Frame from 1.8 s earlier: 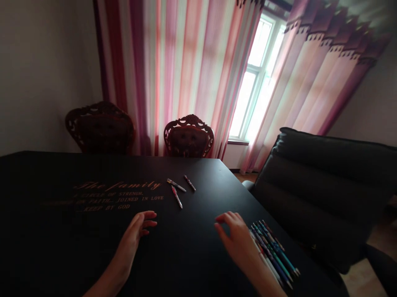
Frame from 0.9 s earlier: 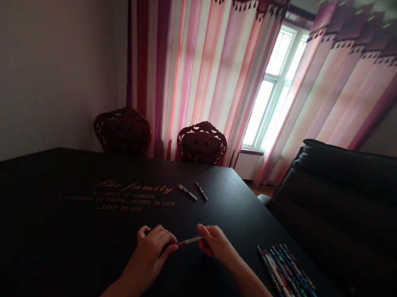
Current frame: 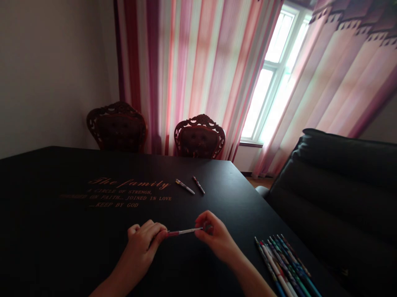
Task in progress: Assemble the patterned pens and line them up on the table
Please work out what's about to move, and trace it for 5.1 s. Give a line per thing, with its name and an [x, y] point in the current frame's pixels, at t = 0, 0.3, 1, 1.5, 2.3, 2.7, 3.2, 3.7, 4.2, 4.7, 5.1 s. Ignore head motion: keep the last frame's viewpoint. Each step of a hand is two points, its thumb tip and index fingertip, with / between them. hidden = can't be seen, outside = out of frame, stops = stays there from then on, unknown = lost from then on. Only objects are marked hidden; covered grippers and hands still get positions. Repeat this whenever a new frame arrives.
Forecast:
red and white patterned pen: [182, 232] [182, 232] [188, 232] [214, 213] [189, 226] [183, 235] [192, 220] [181, 225] [178, 236] [177, 235] [168, 242]
left hand: [167, 233]/[168, 237] [167, 233]/[167, 237] [167, 239]/[167, 234] [165, 245]/[164, 245] [167, 236]/[165, 237] [171, 241]/[168, 240] [158, 236]/[161, 233] [164, 232]/[162, 232] [168, 240]/[168, 239] [169, 240]/[168, 239] [143, 214]/[163, 212]
right hand: [195, 229]/[197, 227] [195, 229]/[197, 228] [202, 223]/[201, 222] [219, 205]/[219, 209] [208, 214]/[208, 215] [193, 234]/[194, 230] [206, 218]/[205, 216] [205, 220]/[204, 219] [192, 224]/[193, 245] [191, 230]/[194, 240] [184, 236]/[185, 242]

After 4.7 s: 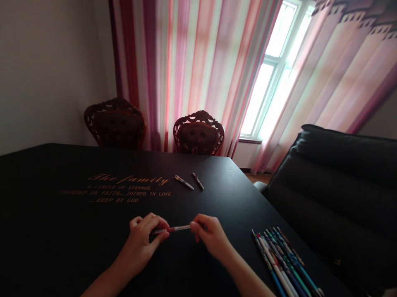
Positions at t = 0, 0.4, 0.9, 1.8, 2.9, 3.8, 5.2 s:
red and white patterned pen: [176, 229] [168, 235] [188, 213] hidden hidden hidden hidden
grey patterned pen: [184, 182] [184, 182] [184, 182] [184, 182] [176, 231] [176, 231] [161, 227]
left hand: [169, 233]/[167, 232] [142, 209]/[162, 207] [131, 204]/[148, 201] [148, 209]/[159, 209] unknown
right hand: [189, 223]/[192, 233] [183, 229]/[184, 235] [205, 216]/[205, 221] [224, 217]/[222, 212] [184, 228]/[189, 233] [189, 227]/[191, 225] [188, 233]/[188, 234]

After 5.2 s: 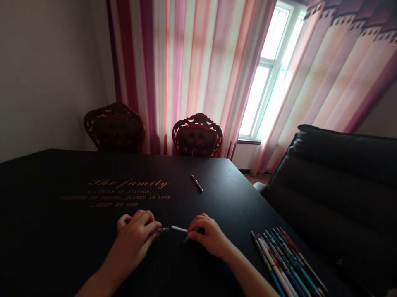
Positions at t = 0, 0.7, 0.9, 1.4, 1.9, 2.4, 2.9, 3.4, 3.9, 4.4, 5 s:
grey patterned pen: [161, 230] [158, 231] [156, 229] [159, 229] [150, 226] [151, 226] [153, 227] [154, 230] [148, 219] [147, 218] [150, 219]
white pen refill: [182, 230] [184, 240] stops
grey pen grip section: hidden [204, 219] [205, 219] [195, 228] stops
left hand: [153, 233]/[162, 229] [150, 233]/[160, 231] [149, 229]/[160, 226] [164, 235]/[168, 231] [158, 224]/[158, 226] [152, 220]/[154, 219] [160, 226]/[164, 225] [156, 233]/[161, 228] [154, 220]/[154, 218] [153, 220]/[153, 217] [158, 222]/[159, 220]
right hand: [188, 235]/[188, 236] [204, 217]/[202, 218] [203, 216]/[203, 218] [199, 229]/[196, 227] [206, 215]/[203, 216] [207, 213]/[204, 213] [197, 227]/[197, 229] [194, 239]/[192, 238] [178, 236]/[176, 235] [167, 220]/[164, 222] [174, 219]/[170, 222]

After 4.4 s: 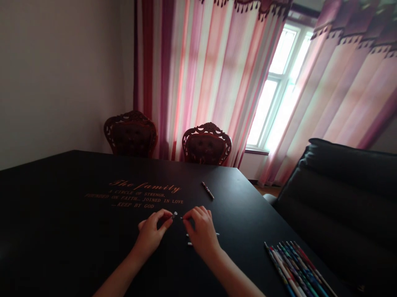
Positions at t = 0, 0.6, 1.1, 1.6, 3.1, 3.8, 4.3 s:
grey patterned pen: [170, 217] [173, 219] [175, 224] [177, 228] [190, 232] [186, 227] [192, 229]
white pen refill: [191, 244] [191, 244] [191, 244] [191, 244] [201, 227] [193, 222] [196, 229]
grey pen grip section: [216, 230] [216, 230] [216, 230] [216, 230] [216, 230] [216, 217] [217, 220]
left hand: [173, 220]/[172, 217] [178, 223]/[178, 221] [177, 226]/[178, 224] [181, 229]/[182, 228] [190, 231]/[190, 233] [188, 227]/[188, 230] [188, 232]/[190, 233]
right hand: [186, 222]/[184, 223] [192, 221]/[189, 223] [191, 225]/[191, 227] [191, 222]/[186, 224] [216, 224]/[211, 220] [220, 222]/[218, 221] [221, 222]/[218, 221]

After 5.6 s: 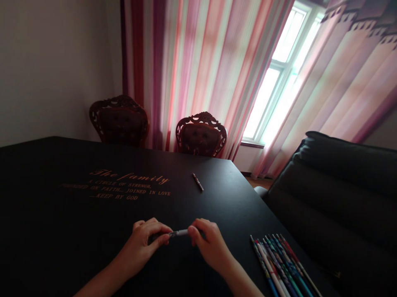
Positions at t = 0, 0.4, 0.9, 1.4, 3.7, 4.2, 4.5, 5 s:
grey patterned pen: [176, 233] [175, 235] [176, 233] [164, 240] [311, 257] hidden hidden hidden
black patterned pen: [198, 181] [198, 181] [198, 181] [198, 181] [198, 181] [198, 181] [196, 181] [173, 228]
left hand: [172, 235]/[174, 235] [173, 236]/[174, 236] [171, 233]/[174, 230] [141, 206]/[161, 200] unknown
right hand: [189, 229]/[191, 240] [186, 233]/[187, 238] [184, 234]/[185, 233] [176, 237]/[179, 237] [336, 271]/[331, 273] [242, 218]/[241, 218] [199, 189]/[201, 187] [177, 219]/[182, 245]

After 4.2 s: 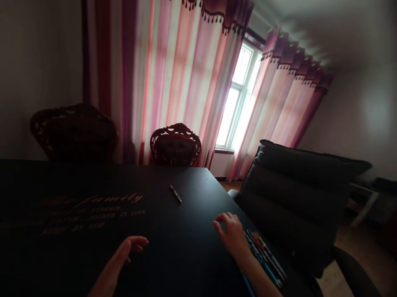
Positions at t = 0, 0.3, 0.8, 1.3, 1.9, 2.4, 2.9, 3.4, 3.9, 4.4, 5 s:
black patterned pen: [176, 194] [173, 194] [149, 252] [155, 253] [157, 235] [154, 236] [156, 229] [172, 231] [158, 233] [157, 238] [152, 239]
right hand: [218, 223]/[218, 223] [177, 202]/[179, 199] [154, 240]/[160, 267] [160, 239]/[163, 245] [166, 231]/[167, 234] [166, 228]/[166, 231] [175, 223]/[177, 223] [180, 220]/[179, 222] [176, 228]/[174, 225] [164, 241]/[162, 238] [179, 241]/[176, 234]

